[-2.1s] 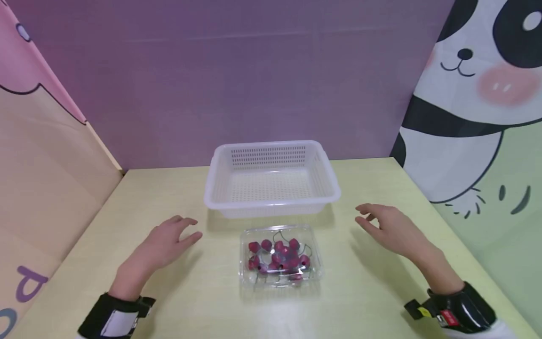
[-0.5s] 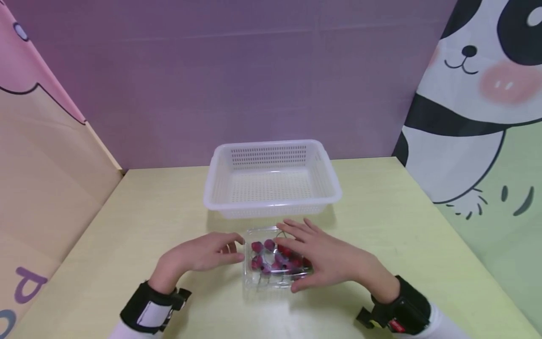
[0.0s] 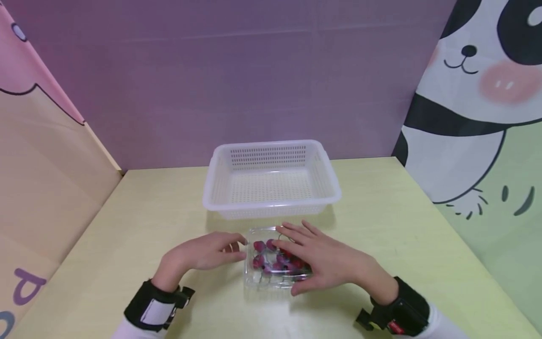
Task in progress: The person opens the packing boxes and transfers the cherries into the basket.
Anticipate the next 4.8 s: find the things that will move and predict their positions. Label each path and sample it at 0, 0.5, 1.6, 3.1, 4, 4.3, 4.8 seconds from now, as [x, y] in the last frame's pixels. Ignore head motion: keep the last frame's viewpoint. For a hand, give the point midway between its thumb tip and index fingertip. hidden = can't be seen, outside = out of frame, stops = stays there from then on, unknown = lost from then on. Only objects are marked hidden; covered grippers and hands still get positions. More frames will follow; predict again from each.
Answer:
clear plastic clamshell box: [284, 258] [284, 255] [285, 255] [294, 253] stops
right hand: [283, 266] [282, 260] [279, 257] [287, 255] stops

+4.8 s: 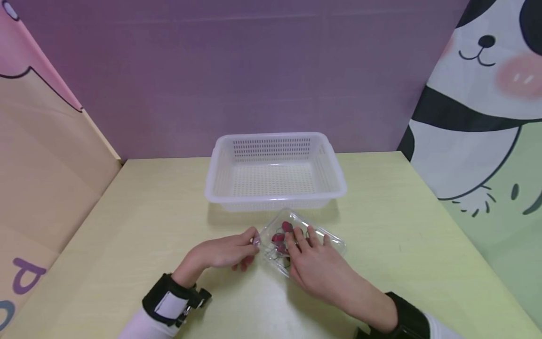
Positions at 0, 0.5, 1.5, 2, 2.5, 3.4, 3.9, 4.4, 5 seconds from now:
clear plastic clamshell box: [300, 250] [300, 251] [295, 256] [294, 262] [294, 262] [284, 269] [284, 267] [284, 265] [283, 261]
left hand: [259, 249] [254, 247] [255, 248] [256, 242] [255, 238] [250, 231] [249, 228] [249, 228] [244, 227]
right hand: [290, 248] [290, 247] [292, 245] [304, 235] [309, 230] [341, 224] [354, 232] [356, 237] [349, 239]

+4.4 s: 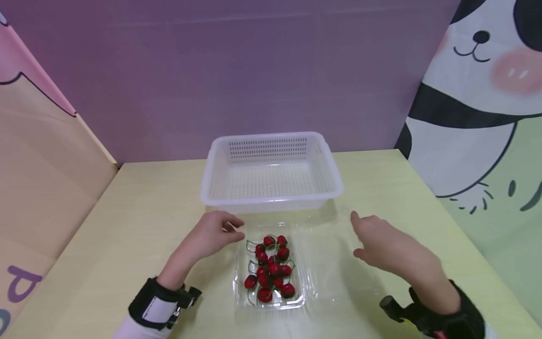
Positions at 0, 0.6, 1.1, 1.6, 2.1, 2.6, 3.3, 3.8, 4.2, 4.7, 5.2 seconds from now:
right hand: [354, 237] [347, 239] [345, 238] [344, 236] [340, 240] [339, 238] [338, 238] [337, 240] [306, 236] [274, 262] [270, 264]

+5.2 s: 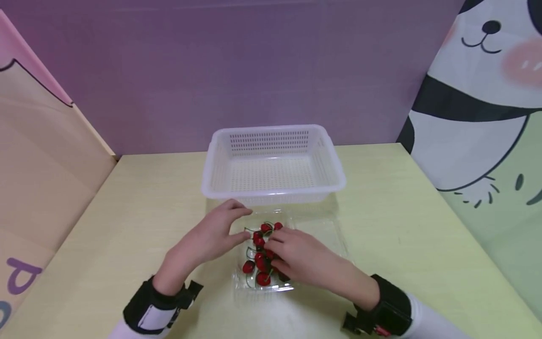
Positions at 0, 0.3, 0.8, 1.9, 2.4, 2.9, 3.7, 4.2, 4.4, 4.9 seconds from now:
pair of red cherries: [268, 251] [268, 252] [268, 252] [277, 228] [297, 193] [312, 171] [322, 172] [303, 182] stops
left hand: [253, 223] [257, 226] [260, 232] [260, 248] [268, 261] [272, 267] stops
right hand: [271, 257] [272, 260] [273, 258] [281, 235] [301, 201] [317, 178] [324, 175] stops

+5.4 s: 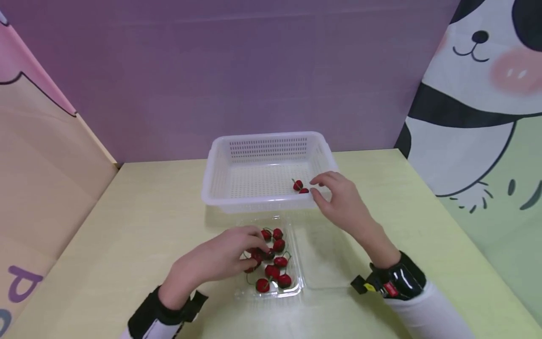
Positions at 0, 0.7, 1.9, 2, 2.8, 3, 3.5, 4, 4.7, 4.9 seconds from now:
pair of red cherries: [254, 260] [243, 230] [236, 185] [234, 184] [227, 184] [226, 184] [233, 190] stops
left hand: [264, 260] [252, 227] [240, 180] [238, 180] [230, 177] [230, 179] [230, 180] [232, 181] [237, 184] [237, 184]
right hand: [312, 187] [285, 236] [267, 270] [267, 268] [268, 266] [269, 266] [272, 267] [273, 267] stops

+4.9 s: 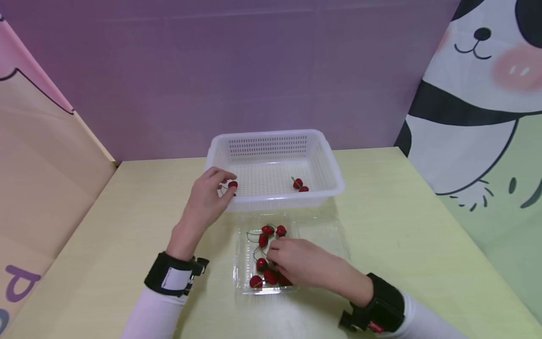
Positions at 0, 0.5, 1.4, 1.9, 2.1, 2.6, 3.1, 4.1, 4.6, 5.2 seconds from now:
pair of red cherries: [267, 261] [265, 259] [264, 252] [268, 240] [272, 235] [279, 218] [291, 197] [309, 183] [317, 177] [323, 174]
left hand: [237, 183] [238, 183] [238, 184] [239, 184] [240, 184] [244, 187] [254, 204] [270, 238] [273, 258] [271, 271]
right hand: [277, 265] [275, 262] [272, 255] [276, 244] [279, 239] [286, 222] [297, 201] [314, 186] [320, 181] [326, 176]

